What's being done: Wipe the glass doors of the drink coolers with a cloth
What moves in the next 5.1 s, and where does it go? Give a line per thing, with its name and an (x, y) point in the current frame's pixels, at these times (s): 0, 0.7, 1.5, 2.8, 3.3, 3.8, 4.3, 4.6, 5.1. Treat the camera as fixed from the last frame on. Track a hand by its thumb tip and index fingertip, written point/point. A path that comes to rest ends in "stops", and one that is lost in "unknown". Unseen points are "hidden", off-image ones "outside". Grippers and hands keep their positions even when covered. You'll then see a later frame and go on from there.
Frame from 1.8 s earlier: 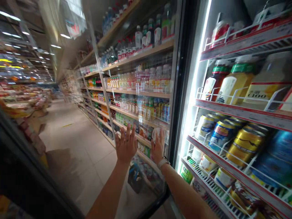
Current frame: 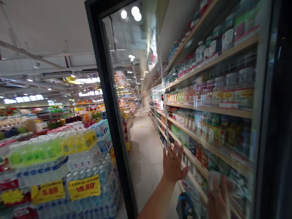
small white cloth: hidden (185, 155) (181, 142) (182, 138) (179, 165) (177, 154) (173, 133) (176, 152) (174, 139)
black-framed glass cooler door: (180, 116) (171, 113) (171, 116) (173, 119) (173, 121) (174, 118) (173, 118) stops
left hand: (188, 165)/(181, 147) (181, 155)/(185, 148) (187, 148)/(183, 136) (190, 141)/(184, 129) (180, 169)/(185, 160) (186, 159)/(184, 150) (178, 139)/(180, 129) (186, 157)/(185, 148) (180, 141)/(179, 132)

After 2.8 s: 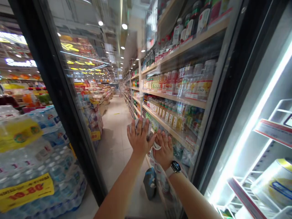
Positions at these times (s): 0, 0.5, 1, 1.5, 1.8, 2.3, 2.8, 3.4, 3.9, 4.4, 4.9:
small white cloth: (144, 130) (140, 157) (139, 146) (134, 126) (139, 144) (136, 131) (137, 161) (136, 139) (132, 142) (127, 158) (113, 120)
left hand: (152, 133)/(147, 121) (141, 159)/(146, 152) (147, 150)/(146, 142) (141, 131)/(142, 121) (148, 148)/(147, 140) (143, 134)/(142, 123) (145, 163)/(145, 156) (140, 145)/(142, 137) (136, 146)/(142, 139) (132, 161)/(133, 154) (120, 123)/(119, 112)
right hand: (154, 145)/(155, 134) (154, 144)/(155, 134) (154, 144)/(155, 134) (154, 144)/(155, 134) (154, 144)/(155, 133) (154, 144)/(154, 133) (154, 144)/(154, 133) (154, 144)/(155, 133) (154, 144)/(155, 133) (154, 144)/(155, 133) (148, 145)/(146, 134)

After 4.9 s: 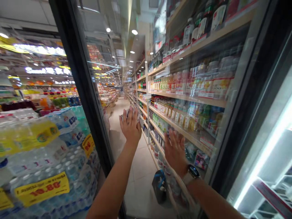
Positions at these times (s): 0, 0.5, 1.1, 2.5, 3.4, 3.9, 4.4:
small white cloth: (131, 119) (124, 157) (114, 140) (109, 114) (129, 126) (122, 121) (132, 156)
black-framed glass cooler door: (157, 109) (161, 106) (162, 104) (158, 102) (156, 102) (158, 102) (161, 107)
left hand: (137, 122)/(136, 111) (127, 157)/(127, 150) (119, 142)/(116, 134) (115, 117)/(109, 107) (134, 131)/(136, 123) (127, 124)/(127, 115) (135, 157)/(138, 151)
right hand: (165, 144)/(164, 133) (139, 141)/(137, 131) (140, 138)/(139, 128) stops

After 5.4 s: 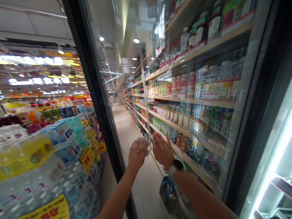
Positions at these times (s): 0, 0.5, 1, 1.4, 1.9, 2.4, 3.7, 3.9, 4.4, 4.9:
small white cloth: (141, 147) (146, 156) (137, 126) (146, 158) (141, 120) (164, 153) (169, 115) (174, 125) (184, 141) (189, 131)
black-framed glass cooler door: (167, 109) (166, 110) (168, 108) (167, 109) (167, 110) (171, 110) (167, 108) (163, 106) (161, 108) (165, 104)
left hand: (144, 149)/(148, 142) (150, 160)/(152, 153) (143, 130)/(143, 120) (150, 160)/(151, 153) (147, 125)/(145, 114) (166, 154)/(172, 148) (173, 120)/(175, 109) (180, 130)/(185, 121) (185, 145)/(193, 139) (194, 137)/(202, 129)
right hand: (153, 146)/(151, 135) (154, 147)/(151, 136) (154, 145)/(151, 135) (154, 145)/(151, 135) (156, 145)/(153, 134) (181, 138)/(182, 127) (185, 137)/(182, 126) (200, 134)/(203, 121) (203, 133)/(207, 121) (201, 133)/(203, 121)

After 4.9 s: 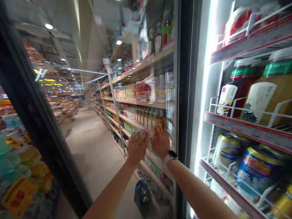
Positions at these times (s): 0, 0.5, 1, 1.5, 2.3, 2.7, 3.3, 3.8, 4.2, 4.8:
small white cloth: (141, 137) (132, 140) (141, 146) (106, 137) (73, 179) (53, 110) (80, 171) (76, 142) (81, 169) (112, 157)
black-framed glass cooler door: (116, 113) (117, 111) (117, 115) (123, 116) (128, 117) (117, 116) (118, 117) (112, 121) (116, 121) (114, 114)
left hand: (145, 142)/(150, 134) (136, 145)/(142, 136) (147, 149)/(152, 141) (110, 142)/(116, 133) (78, 178)/(76, 169) (61, 114)/(55, 101) (81, 172)/(85, 163) (86, 146)/(84, 135) (88, 172)/(88, 164) (117, 162)/(120, 155)
right hand: (153, 137)/(152, 125) (153, 137)/(154, 125) (153, 137)/(153, 126) (153, 138)/(154, 127) (93, 152)/(86, 141) (96, 150)/(91, 139) (96, 149)/(91, 137) (94, 153)/(89, 141) (118, 145)/(112, 133) (121, 141)/(116, 130)

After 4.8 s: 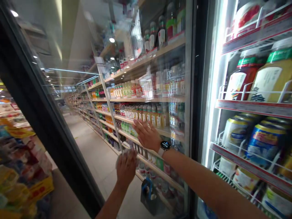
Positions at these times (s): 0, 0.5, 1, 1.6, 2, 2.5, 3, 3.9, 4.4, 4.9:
small white cloth: (128, 156) (119, 120) (129, 149) (153, 132) (150, 120) (150, 149) (26, 132) (63, 128) (82, 174) (123, 117)
black-framed glass cooler door: (125, 109) (127, 104) (131, 113) (129, 106) (128, 102) (127, 104) (126, 106) (125, 122) (128, 114) (137, 110)
left hand: (134, 161)/(137, 152) (128, 128)/(126, 117) (134, 153)/(138, 146) (157, 134)/(161, 125) (157, 124)/(160, 113) (153, 153)/(160, 144) (53, 141)/(39, 119) (80, 134)/(79, 115) (92, 173)/(90, 162) (132, 124)/(127, 110)
right hand: (138, 136)/(132, 126) (137, 136)/(132, 125) (162, 131)/(157, 120) (165, 129)/(163, 118) (166, 130)/(163, 119) (168, 131)/(165, 120) (113, 145)/(97, 130) (98, 147)/(88, 128) (165, 134)/(161, 121) (166, 123)/(167, 110)

